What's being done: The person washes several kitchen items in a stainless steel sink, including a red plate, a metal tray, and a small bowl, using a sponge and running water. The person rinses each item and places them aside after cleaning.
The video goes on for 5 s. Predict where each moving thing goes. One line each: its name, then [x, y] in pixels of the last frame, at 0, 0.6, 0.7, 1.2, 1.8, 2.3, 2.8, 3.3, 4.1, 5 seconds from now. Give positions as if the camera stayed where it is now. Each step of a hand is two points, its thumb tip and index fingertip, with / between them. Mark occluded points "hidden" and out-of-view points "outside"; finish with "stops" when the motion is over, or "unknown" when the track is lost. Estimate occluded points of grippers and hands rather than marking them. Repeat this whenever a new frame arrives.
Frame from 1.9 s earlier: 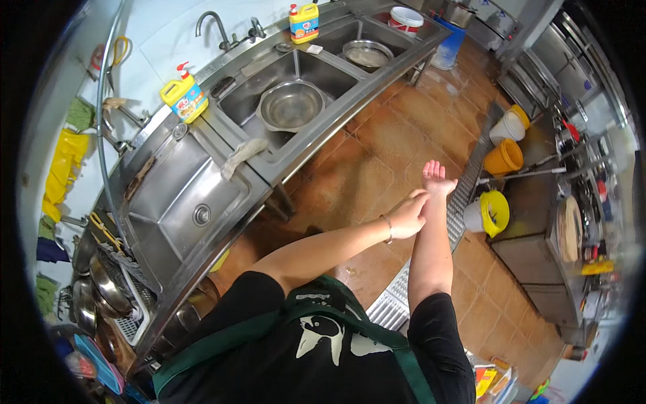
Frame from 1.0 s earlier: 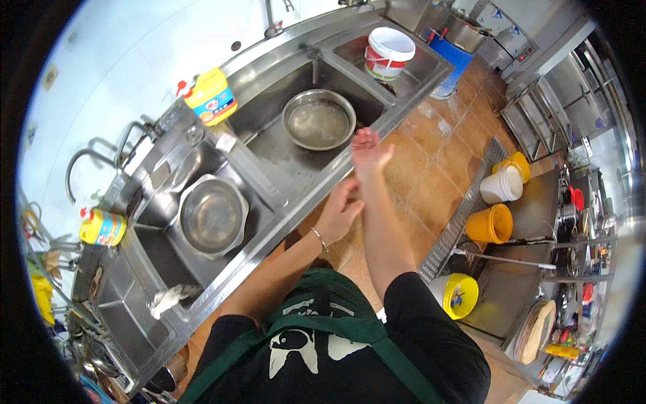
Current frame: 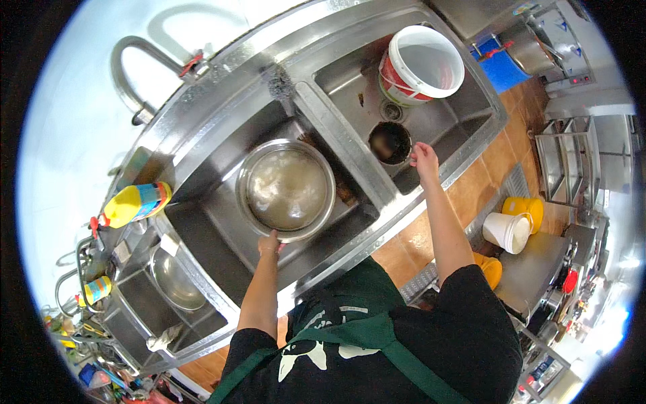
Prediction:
large steel basin: [286, 190] [266, 230] [262, 234] [256, 231] [256, 231] [256, 231] [256, 231] [256, 231] [256, 231] hidden
small sauce-stained steel bowl: [390, 142] [388, 139] [396, 131] [293, 164] [270, 181] [279, 190] [288, 190] [288, 185] [434, 235] [484, 297]
left hand: [274, 229]/[274, 234] [256, 266]/[255, 271] [255, 271]/[254, 276] [269, 222]/[264, 198] [285, 217]/[271, 202] [289, 223]/[288, 210] [284, 224]/[278, 201] [286, 222]/[241, 194] [408, 250]/[414, 209] [476, 302]/[480, 297]
right hand: [415, 145]/[418, 143] [409, 139]/[412, 136] [418, 128]/[420, 125] [327, 144]/[326, 146] [268, 180]/[266, 170] [263, 173]/[259, 174] [296, 205]/[294, 202] [297, 174]/[296, 168] [426, 221]/[425, 219] [495, 308]/[498, 300]

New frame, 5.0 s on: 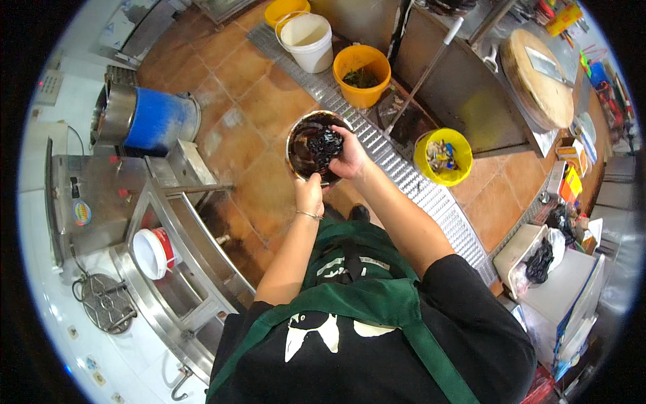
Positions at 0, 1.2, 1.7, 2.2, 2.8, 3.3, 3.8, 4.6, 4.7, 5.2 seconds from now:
small sauce-stained steel bowl: [319, 147] [318, 54] [322, 44] [332, 41] [342, 34] [329, 25] [331, 20] [330, 21] [330, 20] [313, 24]
left hand: [317, 173]/[314, 160] [317, 65]/[297, 66] [320, 55]/[301, 54] [325, 49]/[304, 44] [325, 45]/[313, 33] [305, 33]/[304, 19] [309, 30]/[305, 15] [309, 34]/[302, 24] [308, 32]/[300, 20] [295, 33]/[283, 24]
right hand: [331, 127]/[312, 130] [364, 40]/[370, 44] [362, 33]/[363, 37] [343, 33]/[340, 33] [340, 34]/[346, 37] [343, 41]/[349, 33] [339, 29]/[345, 26] [325, 35]/[323, 35] [327, 36]/[325, 36] [374, 24]/[369, 24]

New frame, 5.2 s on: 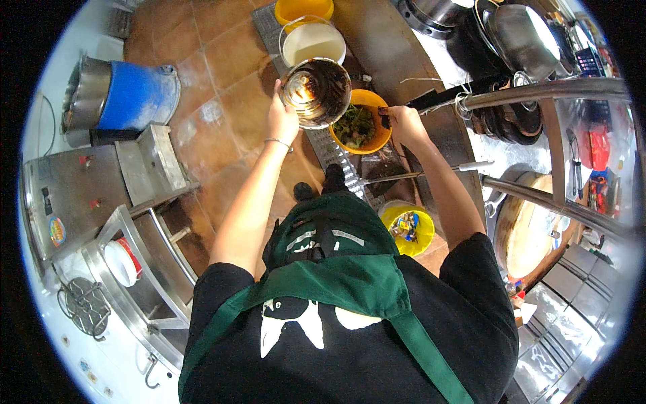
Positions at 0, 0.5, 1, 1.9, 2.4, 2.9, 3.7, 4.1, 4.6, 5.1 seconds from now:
small sauce-stained steel bowl: [316, 93] [324, 99] [344, 98] [366, 69] [340, 69] [341, 79] [348, 82] [324, 86] [268, 157] [270, 152]
left hand: [288, 102]/[277, 79] [296, 111]/[285, 86] [311, 105]/[310, 75] [331, 70]/[334, 42] [307, 76]/[306, 47] [310, 86]/[307, 56] [317, 87]/[316, 58] [298, 99]/[295, 81] [267, 171]/[261, 166] [267, 163]/[263, 157]
right hand: [392, 119]/[387, 113] [384, 115]/[387, 106] [352, 131]/[345, 108] [372, 107]/[370, 103] [394, 110]/[391, 104] [388, 113]/[391, 106] [389, 113]/[389, 111] [387, 117]/[389, 110] [321, 146]/[321, 145] [331, 137]/[330, 132]

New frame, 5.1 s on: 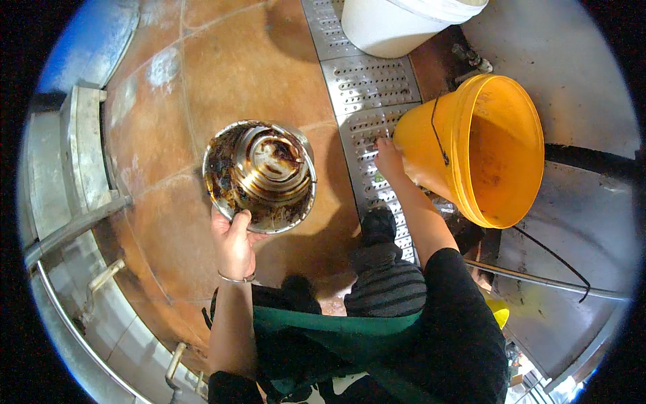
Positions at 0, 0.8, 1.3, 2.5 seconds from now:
small sauce-stained steel bowl: [259, 177] [303, 138] [481, 111] [498, 167]
left hand: [245, 210]/[237, 189] [276, 162]/[270, 138] [451, 91]/[451, 78] [510, 125]/[511, 115]
right hand: [378, 153]/[379, 144] [552, 203]/[567, 198] [489, 172]/[490, 169] [474, 149]/[476, 132]

